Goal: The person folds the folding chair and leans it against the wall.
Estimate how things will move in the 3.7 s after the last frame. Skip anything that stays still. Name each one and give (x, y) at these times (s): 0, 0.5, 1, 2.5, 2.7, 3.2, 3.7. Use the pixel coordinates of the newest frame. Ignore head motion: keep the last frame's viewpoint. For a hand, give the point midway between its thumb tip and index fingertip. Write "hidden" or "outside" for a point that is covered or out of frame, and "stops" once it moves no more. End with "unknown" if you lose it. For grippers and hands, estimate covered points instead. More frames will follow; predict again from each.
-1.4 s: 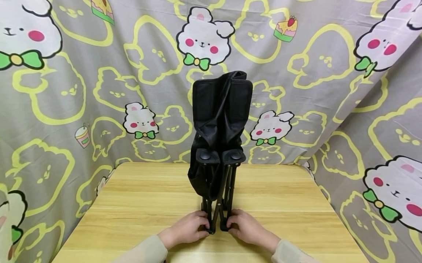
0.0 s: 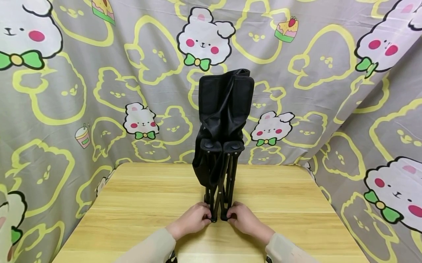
black folding chair: (222, 142) (223, 139) (222, 135) (220, 126) (219, 125) (219, 122) (218, 119)
left hand: (210, 224) (211, 218) (211, 212) (210, 198) (210, 196) (210, 191) (209, 187)
right hand: (229, 222) (229, 217) (229, 211) (226, 197) (226, 195) (225, 190) (225, 187)

